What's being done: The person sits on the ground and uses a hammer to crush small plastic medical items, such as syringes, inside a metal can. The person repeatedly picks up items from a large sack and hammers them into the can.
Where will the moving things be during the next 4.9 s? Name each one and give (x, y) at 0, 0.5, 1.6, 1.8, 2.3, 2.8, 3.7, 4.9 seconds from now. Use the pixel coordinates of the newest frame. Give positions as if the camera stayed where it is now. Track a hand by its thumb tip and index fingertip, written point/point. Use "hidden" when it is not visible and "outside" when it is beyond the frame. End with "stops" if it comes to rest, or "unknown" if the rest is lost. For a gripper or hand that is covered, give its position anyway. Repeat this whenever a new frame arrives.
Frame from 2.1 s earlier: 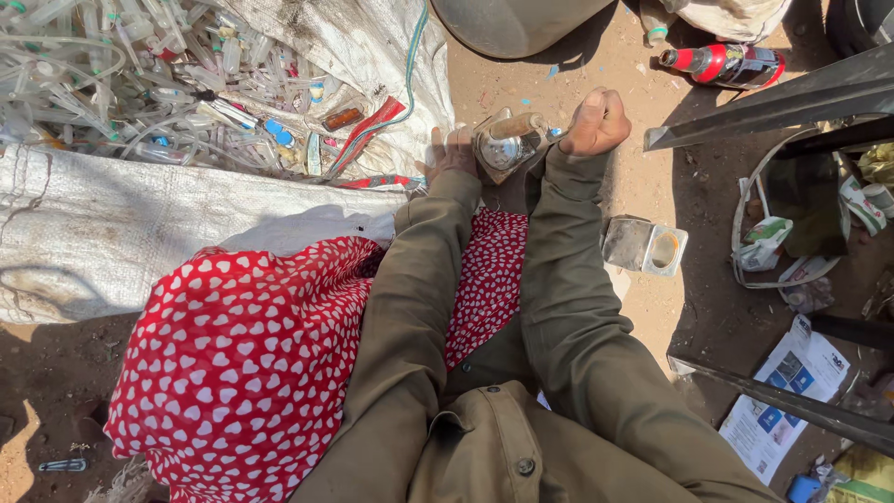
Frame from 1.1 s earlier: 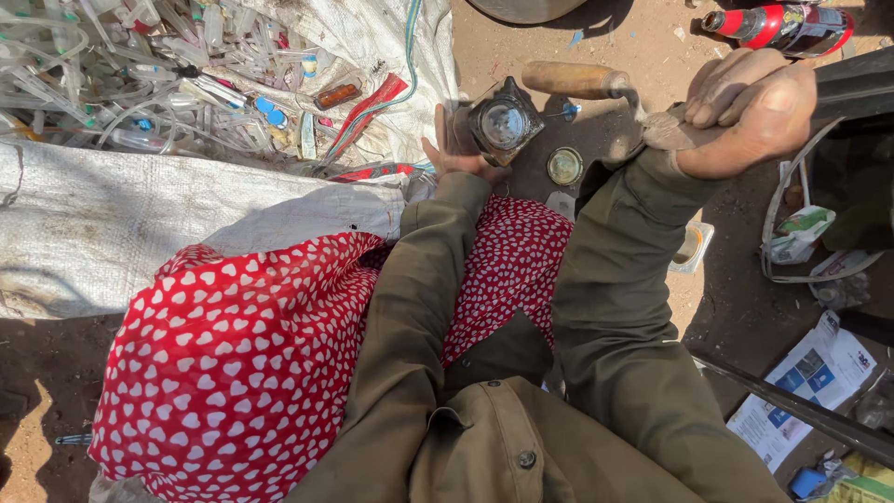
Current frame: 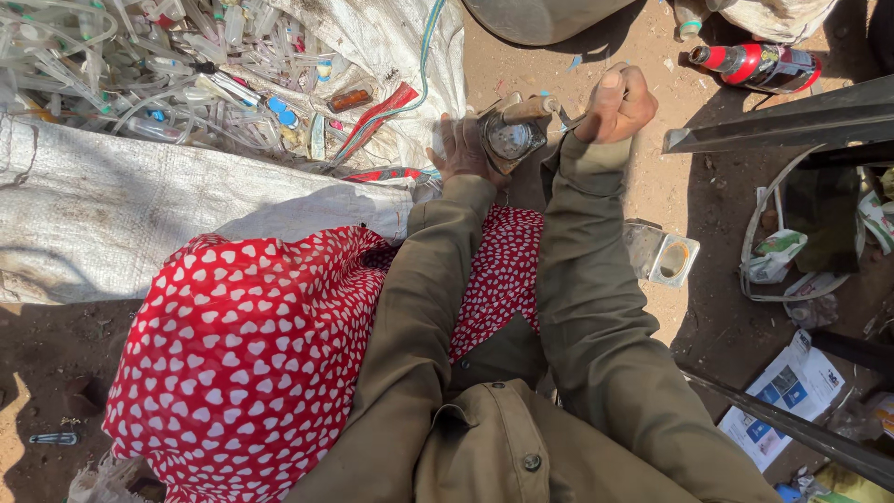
wooden-handled trowel: (546, 106) (550, 115) (573, 313) (580, 307) (580, 308) (586, 301) (618, 167) (585, 162)
round silver can lid: (511, 138) (511, 138) (510, 131) hidden hidden hidden hidden (547, 163)
large white sack of syringes: (217, 112) (217, 112) (217, 112) (217, 112) (217, 112) (217, 112) (217, 112) (176, 163)
left hand: (507, 180)/(471, 118) (507, 179)/(473, 119) (515, 153)/(510, 153) (520, 143)/(512, 145) (536, 159)/(529, 145) (617, 114)/(619, 88) (265, 135)/(263, 120) (254, 161)/(258, 132)
right hand: (605, 73)/(605, 98) (638, 80)/(621, 109) (674, 280)/(656, 291) (662, 279)/(656, 286) (675, 284)/(663, 288) (661, 289)/(687, 275) (643, 140)/(706, 128) (353, 309)/(369, 297)

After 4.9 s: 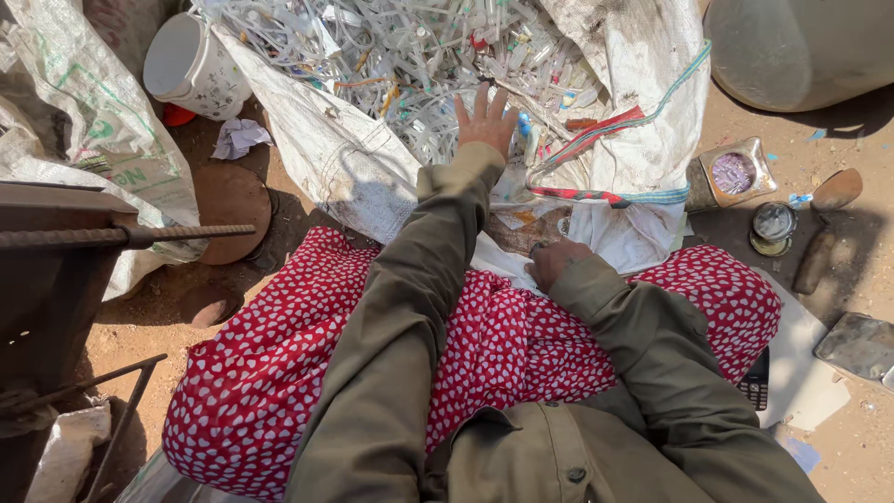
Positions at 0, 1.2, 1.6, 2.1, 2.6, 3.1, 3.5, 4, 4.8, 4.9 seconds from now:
large white sack of syringes: (468, 98) (418, 139) (443, 84) (443, 15) (430, 35) (424, 88) (442, 146) (435, 145) (447, 76) (477, 64)
left hand: (499, 132)/(512, 112) (253, 171)/(242, 158) (388, 70)/(389, 65) outside outside (459, 93)/(436, 72) (578, 236)/(571, 196) (578, 273)/(582, 259) (489, 222)/(489, 225) (484, 187)/(482, 189)
right hand: (529, 265)/(544, 264) (459, 319)/(444, 267) (490, 296)/(472, 249) (553, 140)/(569, 107) outside/(650, 16) (610, 171)/(624, 184) (716, 171)/(757, 158) (661, 156)/(671, 123) (558, 230)/(551, 218) (579, 226)/(573, 213)

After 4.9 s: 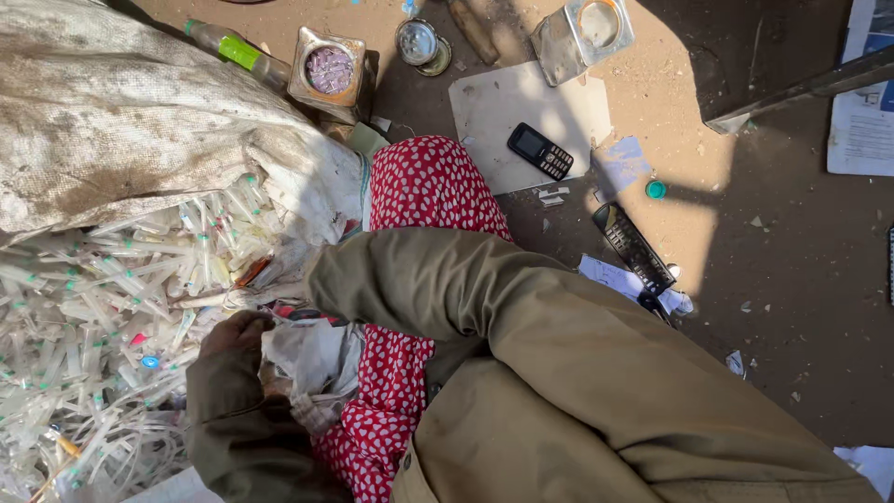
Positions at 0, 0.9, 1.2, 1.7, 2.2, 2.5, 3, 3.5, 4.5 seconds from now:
large white sack of syringes: (154, 265) (141, 271) (171, 284) (187, 303) (197, 307) stops
clear syringe with green tip: hidden hidden hidden hidden hidden hidden hidden (248, 237) (328, 152)
left hand: (263, 320)/(268, 319) (342, 277)/(339, 273) (356, 289)/(350, 284) (289, 258)/(284, 258) (245, 260)/(242, 255) (281, 259)/(265, 242) (280, 215)/(276, 214) (274, 275)/(286, 279) (300, 248)/(311, 249)
right hand: (338, 263)/(328, 258) (380, 271)/(364, 263) (397, 264)/(384, 256) (336, 275)/(328, 264) (319, 283)/(315, 266) (330, 289)/(326, 277) (338, 281)/(339, 266) (258, 247)/(243, 224) (313, 164)/(329, 172)

